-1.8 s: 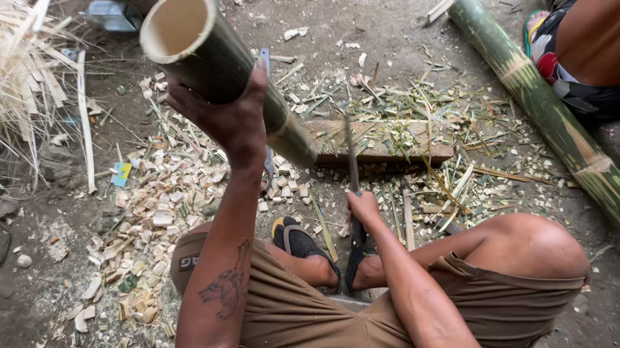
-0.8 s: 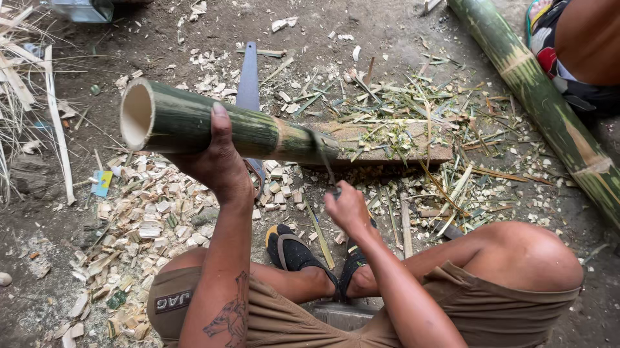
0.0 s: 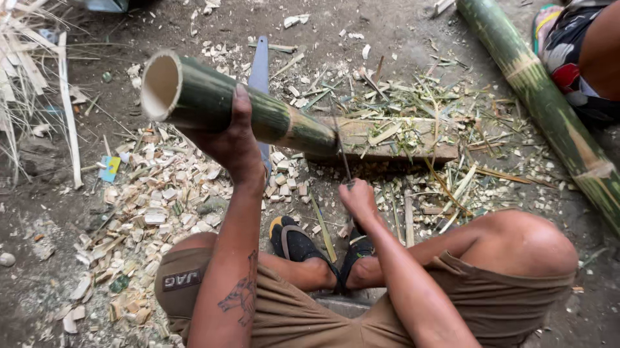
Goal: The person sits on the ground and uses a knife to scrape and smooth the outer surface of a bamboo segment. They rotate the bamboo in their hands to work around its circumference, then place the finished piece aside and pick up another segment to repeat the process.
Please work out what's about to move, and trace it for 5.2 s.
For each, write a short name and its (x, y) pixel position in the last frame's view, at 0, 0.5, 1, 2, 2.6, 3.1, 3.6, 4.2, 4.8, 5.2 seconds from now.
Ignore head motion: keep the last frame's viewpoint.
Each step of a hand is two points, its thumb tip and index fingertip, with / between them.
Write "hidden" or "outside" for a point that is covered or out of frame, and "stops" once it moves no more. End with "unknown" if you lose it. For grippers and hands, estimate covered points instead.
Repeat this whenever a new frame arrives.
thick dark green bamboo segment: (240, 111) (199, 136) outside outside outside outside hidden hidden hidden hidden
long knife with dark handle: (343, 155) (342, 141) (350, 126) stops
left hand: (243, 102)/(174, 103) (244, 130)/(209, 134) outside/(32, 205) outside outside outside outside outside outside outside
right hand: (343, 192)/(350, 195) (333, 170)/(348, 164) (222, 269)/(210, 196) outside outside outside outside outside outside outside

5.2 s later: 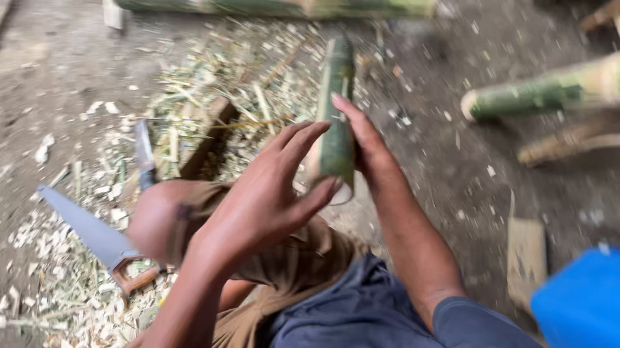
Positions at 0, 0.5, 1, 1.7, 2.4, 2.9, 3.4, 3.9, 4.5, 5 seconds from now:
slimmer green bamboo segment: (335, 121) outside outside outside outside outside outside outside outside outside
long knife with dark handle: (144, 158) (144, 158) (191, 149) (152, 191) (170, 185) (163, 188) (209, 176) (188, 184) (193, 196) (202, 187)
left hand: (334, 188)/(327, 124) outside outside outside outside outside outside outside outside outside
right hand: (341, 93)/(325, 101) (29, 171)/(47, 176) (160, 213)/(170, 198) (106, 278)/(104, 256) (127, 257)/(126, 246) (140, 248)/(134, 234) (186, 232)/(189, 220) (154, 255)/(161, 237) (144, 244)/(143, 238) (142, 242)/(143, 235)

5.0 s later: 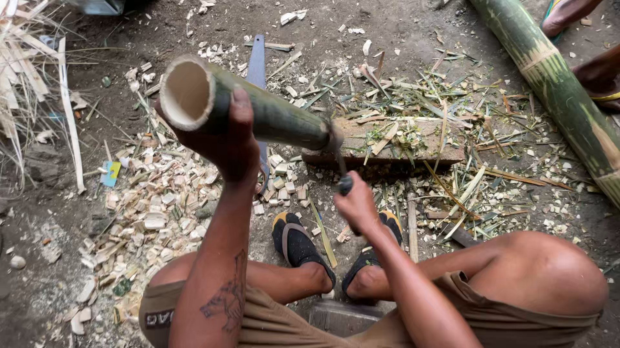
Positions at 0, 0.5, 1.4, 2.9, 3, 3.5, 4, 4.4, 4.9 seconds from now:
slimmer green bamboo segment: (254, 114) (250, 107) (248, 101) (243, 111) (258, 102) (269, 94) (272, 108) (260, 117) (255, 113)
long knife with dark handle: (339, 159) (350, 152) (341, 149) (342, 160) (325, 139) (347, 159) (378, 182) (306, 140) (328, 171)
left hand: (236, 96)/(178, 81) (227, 89)/(161, 71) (224, 75)/(152, 78) (220, 83)/(153, 78) (244, 78)/(156, 72) (253, 83)/(195, 50) (269, 91)/(213, 47) (241, 95)/(192, 69) (232, 82)/(187, 66)
right hand: (341, 192)/(346, 188) (346, 196)/(352, 189) (332, 190)/(340, 184) (344, 194)/(349, 187) (333, 195)/(341, 186) (347, 203)/(351, 198) (368, 201)/(374, 197) (325, 200)/(334, 205) (330, 193)/(335, 199)

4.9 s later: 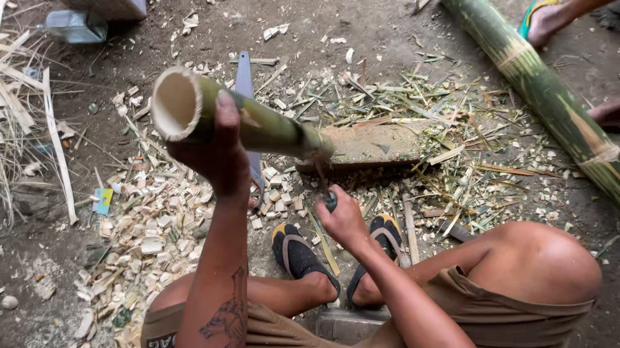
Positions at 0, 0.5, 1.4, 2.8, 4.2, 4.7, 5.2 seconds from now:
slimmer green bamboo segment: (247, 124) (237, 119) (241, 133) (256, 134) (227, 135) stops
long knife with dark handle: (323, 176) (332, 154) (343, 171) (305, 142) (327, 173) (332, 160) (329, 162)
left hand: (222, 94)/(175, 81) (209, 92)/(164, 85) (205, 94)/(146, 110) (234, 112)/(187, 92) (187, 105)/(139, 111) (177, 106)/(130, 119) (204, 115)/(157, 89)
right hand: (326, 197)/(331, 203) (328, 192)/(333, 201) (334, 198)/(334, 201) (328, 205)/(336, 206) (326, 197)/(330, 200) (322, 198)/(327, 206) (341, 195)/(347, 200)

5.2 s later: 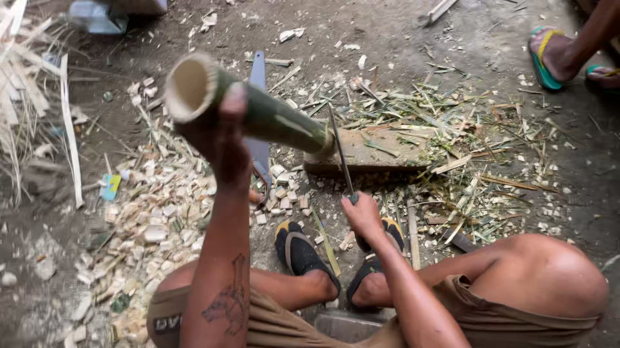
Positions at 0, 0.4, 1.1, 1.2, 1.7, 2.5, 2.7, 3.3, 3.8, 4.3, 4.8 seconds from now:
slimmer green bamboo segment: (254, 113) (264, 109) (253, 119) (251, 117) (258, 115) (248, 118) (242, 118) (271, 110) (256, 107) (249, 118) (247, 118)
long knife with dark handle: (343, 160) (332, 168) (345, 156) (320, 141) (312, 142) (319, 155) (339, 162) (314, 142) (307, 156) (333, 169) (350, 160)
left hand: (237, 94)/(192, 67) (263, 91)/(181, 72) (230, 103)/(194, 80) (235, 97)/(186, 77) (230, 96)/(167, 82) (230, 92)/(171, 100) (221, 87)/(169, 92) (273, 92)/(212, 72) (236, 88)/(196, 77) (234, 88)/(178, 88) (225, 90)/(166, 91)
right hand: (352, 194)/(357, 199) (333, 202)/(340, 206) (339, 193)/(344, 203) (334, 197)/(339, 203) (330, 206)/(333, 204) (331, 200)/(334, 202) (336, 199)/(338, 204) (328, 206)/(334, 209) (327, 206)/(331, 203) (332, 193)/(336, 199) (337, 196)/(340, 206)

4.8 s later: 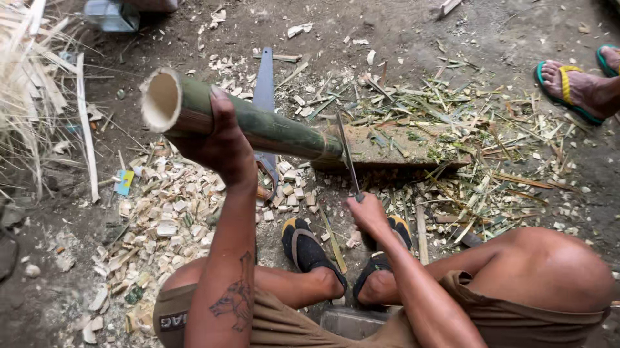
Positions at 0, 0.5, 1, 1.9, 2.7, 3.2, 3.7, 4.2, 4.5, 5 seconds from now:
slimmer green bamboo segment: (244, 126) (246, 129) (233, 128) (259, 107) (262, 114) (246, 124) (258, 120) (250, 122) (262, 108) (267, 99)
long knife with dark handle: (350, 162) (342, 177) (323, 193) (357, 166) (313, 156) (334, 167) (352, 174) (335, 168) (315, 161) (313, 144)
left hand: (220, 98)/(162, 101) (224, 98)/(159, 108) (206, 95)/(157, 119) (244, 99)/(206, 61) (253, 98)/(204, 78) (230, 96)/(197, 86) (239, 92)/(189, 83) (232, 108)/(193, 90) (255, 99)/(216, 66) (267, 88)/(225, 68)
right hand: (337, 199)/(341, 209) (337, 199)/(341, 207) (325, 207)/(327, 206) (351, 197)/(354, 205) (329, 207)/(333, 208) (337, 206)/(336, 202) (339, 203)/(337, 209) (335, 200)/(338, 206) (323, 208)/(328, 210) (325, 207)/(328, 206)

